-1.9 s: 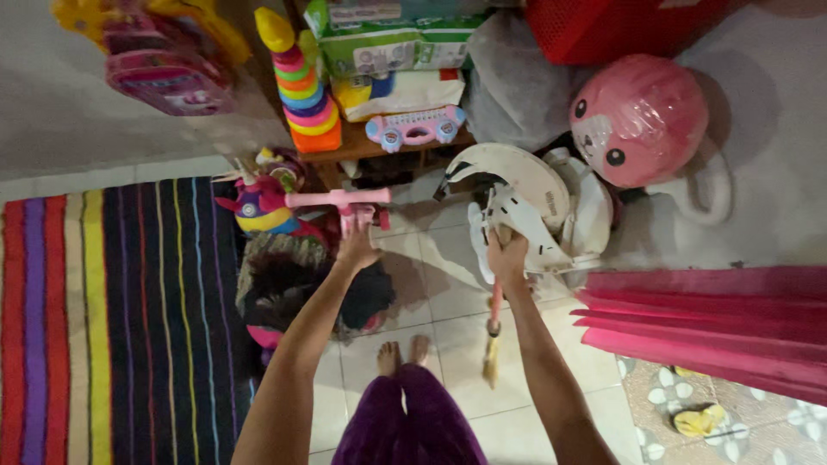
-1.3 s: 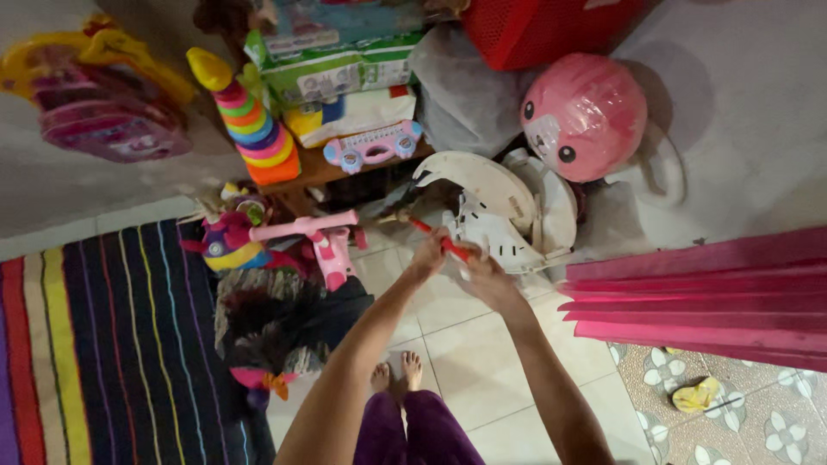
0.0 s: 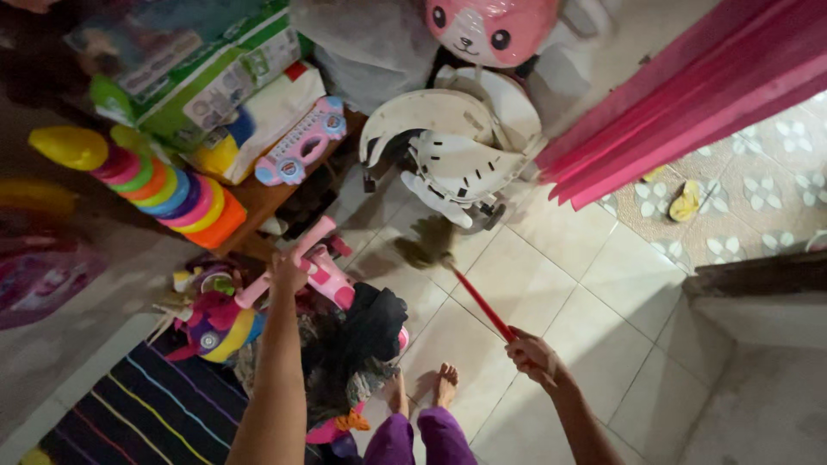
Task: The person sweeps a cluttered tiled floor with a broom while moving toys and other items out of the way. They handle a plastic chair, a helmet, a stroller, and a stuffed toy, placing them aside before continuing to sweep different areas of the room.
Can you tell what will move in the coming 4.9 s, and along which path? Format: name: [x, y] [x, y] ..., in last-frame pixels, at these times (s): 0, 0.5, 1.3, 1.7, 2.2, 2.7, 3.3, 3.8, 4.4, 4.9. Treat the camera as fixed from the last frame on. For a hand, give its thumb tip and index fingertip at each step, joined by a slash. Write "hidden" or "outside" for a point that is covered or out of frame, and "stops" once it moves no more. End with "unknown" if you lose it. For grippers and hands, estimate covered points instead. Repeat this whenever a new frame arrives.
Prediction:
straw broom with red handle: [455, 271] [412, 262] [481, 282] [551, 271] [562, 257] [546, 240] [625, 224] [546, 245] [506, 236] [507, 233]
pink kick scooter: [323, 275] [321, 282] [349, 274] [380, 233] [404, 197] [401, 191] [393, 199] stops
feather duster with orange handle: [333, 375] [333, 375] [333, 375] [333, 375] [333, 375] [333, 375] [333, 375] [333, 375] [333, 375] [365, 251]
grey woven doormat: [310, 342] [310, 342] [310, 342] [310, 342] [310, 342] [310, 342] [310, 342] [365, 306] [375, 299] [384, 299]
left hand: [316, 269]/[302, 238] [299, 273]/[282, 241] [341, 238]/[323, 224] [367, 200]/[351, 191] [396, 155]/[379, 144] [391, 141]/[369, 121] [343, 249]/[328, 232] [384, 315]/[373, 315] [409, 294]/[392, 284] [393, 269]/[387, 274]
right hand: [507, 346]/[502, 327] [466, 315]/[458, 313] [553, 357]/[547, 340] [606, 342]/[601, 331] [649, 335]/[640, 325] [634, 317]/[623, 307] [607, 258]/[605, 267] [512, 266]/[513, 274] [425, 266]/[423, 265] [419, 252]/[424, 257]

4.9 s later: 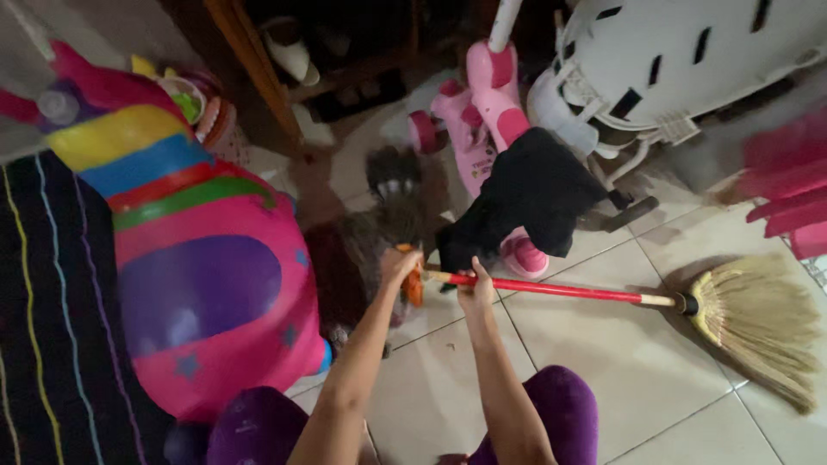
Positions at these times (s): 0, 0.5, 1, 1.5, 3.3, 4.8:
straw broom with red handle: [646, 300] [667, 283] outside outside outside hidden
feather duster with orange handle: [398, 213] [501, 245] outside hidden hidden hidden
black cloth: [530, 194] [530, 194] [566, 209] [535, 82] outside outside
grey woven doormat: [362, 271] [418, 294] [475, 384] [525, 373] outside outside
left hand: [423, 259]/[411, 263] [495, 284]/[497, 293] [546, 182]/[490, 181] [505, 18]/[435, 67] outside unknown
right hand: [474, 255]/[477, 265] [500, 275]/[504, 284] outside unknown

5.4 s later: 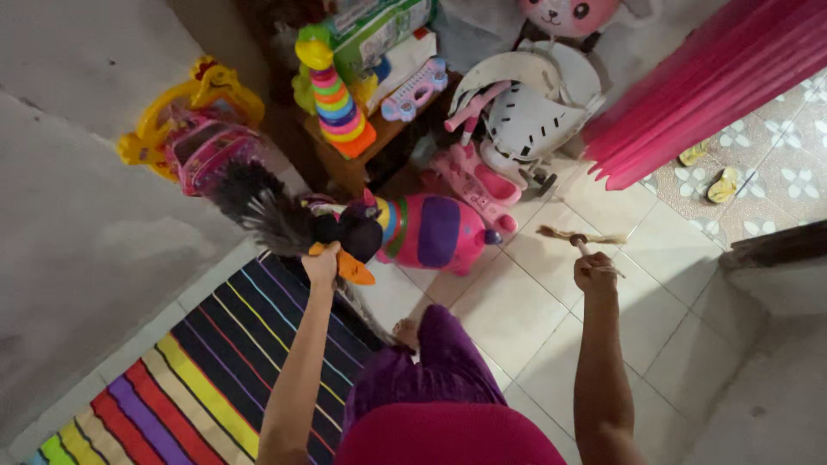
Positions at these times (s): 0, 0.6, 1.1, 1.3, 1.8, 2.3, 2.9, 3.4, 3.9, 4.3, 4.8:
straw broom with red handle: [580, 243] [563, 234] [535, 239] [544, 253] [560, 261] [539, 262] [537, 258] [543, 263] [565, 289] [538, 255] [563, 277]
feather duster with orange handle: [278, 220] [251, 225] [255, 199] [249, 202] [259, 193] [260, 190] [263, 187] [280, 178] [272, 196] [275, 193] [325, 195]
black cloth: [354, 232] [337, 235] [339, 225] [334, 228] [338, 222] [339, 219] [340, 219] [351, 214] [350, 226] [345, 220] [385, 235]
grey woven doormat: [359, 310] [357, 318] [343, 304] [338, 310] [342, 303] [344, 296] [339, 293] [353, 288] [353, 302] [353, 296] [364, 308]
left hand: [338, 244]/[332, 247] [322, 239]/[317, 247] [317, 227]/[302, 229] [311, 231]/[304, 233] [319, 220]/[312, 225] [322, 219]/[313, 219] [323, 221]/[311, 225] [335, 213]/[325, 217] [332, 224]/[310, 225] [334, 221]/[323, 219] [370, 237]/[364, 237]
right hand: [598, 244]/[598, 247] [565, 207]/[568, 214] [549, 253]/[550, 259] [543, 256]/[545, 255] [562, 260]/[562, 258] [555, 265]/[549, 262] [540, 258]/[539, 254] [549, 275]/[545, 266] [567, 268]/[573, 279] [548, 252]/[543, 251] [559, 325]/[552, 329]

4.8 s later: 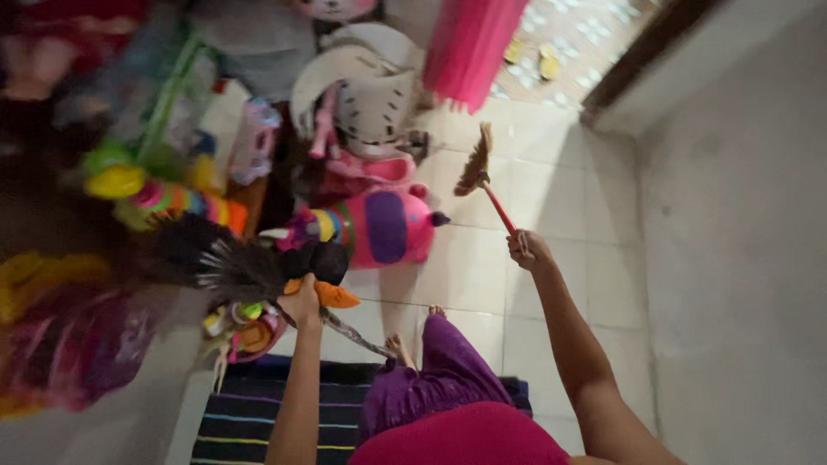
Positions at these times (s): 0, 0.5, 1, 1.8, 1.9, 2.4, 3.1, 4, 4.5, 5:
straw broom with red handle: [487, 187] [622, 298] [521, 203] [671, 301] [643, 292] [574, 111] [747, 293] [741, 88] [690, 75] [660, 89]
feather duster with orange handle: [239, 267] [314, 208] [376, 152] [441, 104] [442, 97] [457, 46] [536, 16] [544, 43] [536, 36] [510, 44]
black cloth: [322, 261] [395, 206] [449, 161] [508, 137] [509, 134] [502, 95] [587, 62] [592, 71] [585, 58] [559, 56]
grey woven doormat: [351, 335] [416, 279] [475, 233] [518, 199] [512, 196] [490, 153] [573, 123] [599, 127] [591, 112] [576, 104]
left hand: [310, 273]/[304, 276] [375, 225]/[371, 229] [435, 176]/[427, 178] [482, 142]/[475, 145] [481, 139]/[473, 143] [493, 92]/[485, 96] [562, 56]/[554, 58] [573, 68]/[568, 70] [569, 61]/[564, 63] [548, 69]/[539, 73]
right hand: [510, 226]/[507, 233] [591, 312]/[596, 317] [545, 221]/[541, 220] [622, 285]/[620, 294] [606, 266]/[606, 277] [584, 172]/[581, 175] [705, 274]/[713, 282] [710, 161]/[712, 155] [744, 148]/[741, 141] [649, 111]/[660, 112]

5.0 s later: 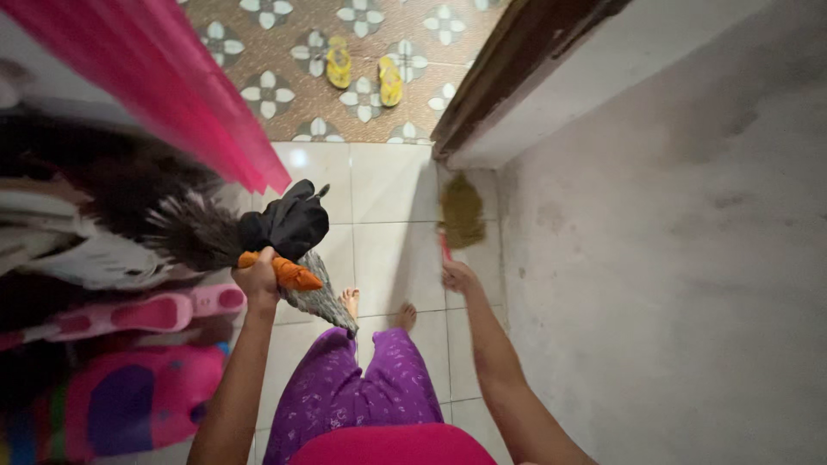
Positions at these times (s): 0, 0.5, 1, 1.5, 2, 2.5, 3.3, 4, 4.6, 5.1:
straw broom with red handle: [448, 232] [408, 147] [396, 275] [298, 102] [294, 271] [288, 328] [335, 212] [225, 233] [328, 150] [344, 168]
feather duster with orange handle: [194, 232] [169, 269] [155, 313] [128, 420] outside outside outside outside outside outside
black cloth: [292, 222] [270, 256] [254, 274] [209, 333] [250, 410] [327, 443] [281, 422] [287, 417] [274, 398] [288, 418]
grey woven doormat: [320, 294] [310, 324] [308, 328] [297, 352] [331, 363] [398, 396] [356, 380] [368, 375] [352, 358] [366, 380]
left hand: [271, 251]/[261, 256] [253, 275]/[247, 281] [243, 303]/[236, 306] [211, 365]/[203, 370] [267, 439]/[270, 453] outside [297, 449]/[301, 457] [300, 446]/[309, 457] [286, 427]/[287, 444] [308, 449]/[309, 463]
right hand: [438, 261]/[449, 266] [474, 234]/[476, 250] [399, 264]/[385, 256] [345, 185]/[353, 189] [401, 238]/[407, 238] [341, 277]/[344, 286] [380, 200]/[384, 198] [274, 202]/[269, 216] [359, 121]/[361, 121] [395, 215]/[406, 210]

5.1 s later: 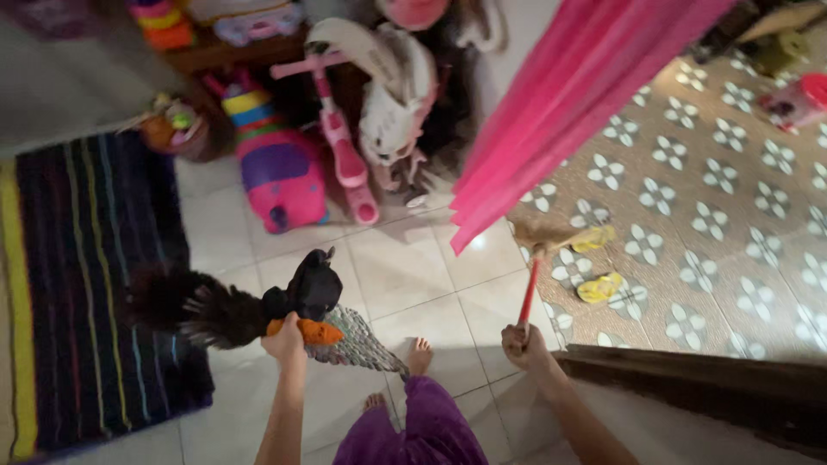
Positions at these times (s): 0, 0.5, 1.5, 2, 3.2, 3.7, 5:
straw broom with red handle: [536, 261] [241, 339] [513, 274] [273, 389] [608, 269] [630, 292] [643, 274]
feather duster with orange handle: [222, 314] [118, 463] outside outside [271, 346] [454, 268] [534, 168]
black cloth: [311, 287] [216, 394] [230, 425] outside [349, 322] [506, 293] [499, 240]
grey woven doormat: [357, 344] [281, 445] [317, 433] outside [391, 390] [469, 366] [496, 300]
left hand: [292, 313]/[278, 317] [206, 420]/[195, 428] outside outside [335, 347]/[326, 346] [491, 302]/[477, 297] [500, 222]/[496, 215]
right hand: [513, 319]/[523, 328] [345, 365]/[342, 371] [451, 314]/[459, 317] [371, 399]/[385, 390] [591, 307]/[595, 310] [661, 377]/[670, 392] [608, 347]/[612, 359]

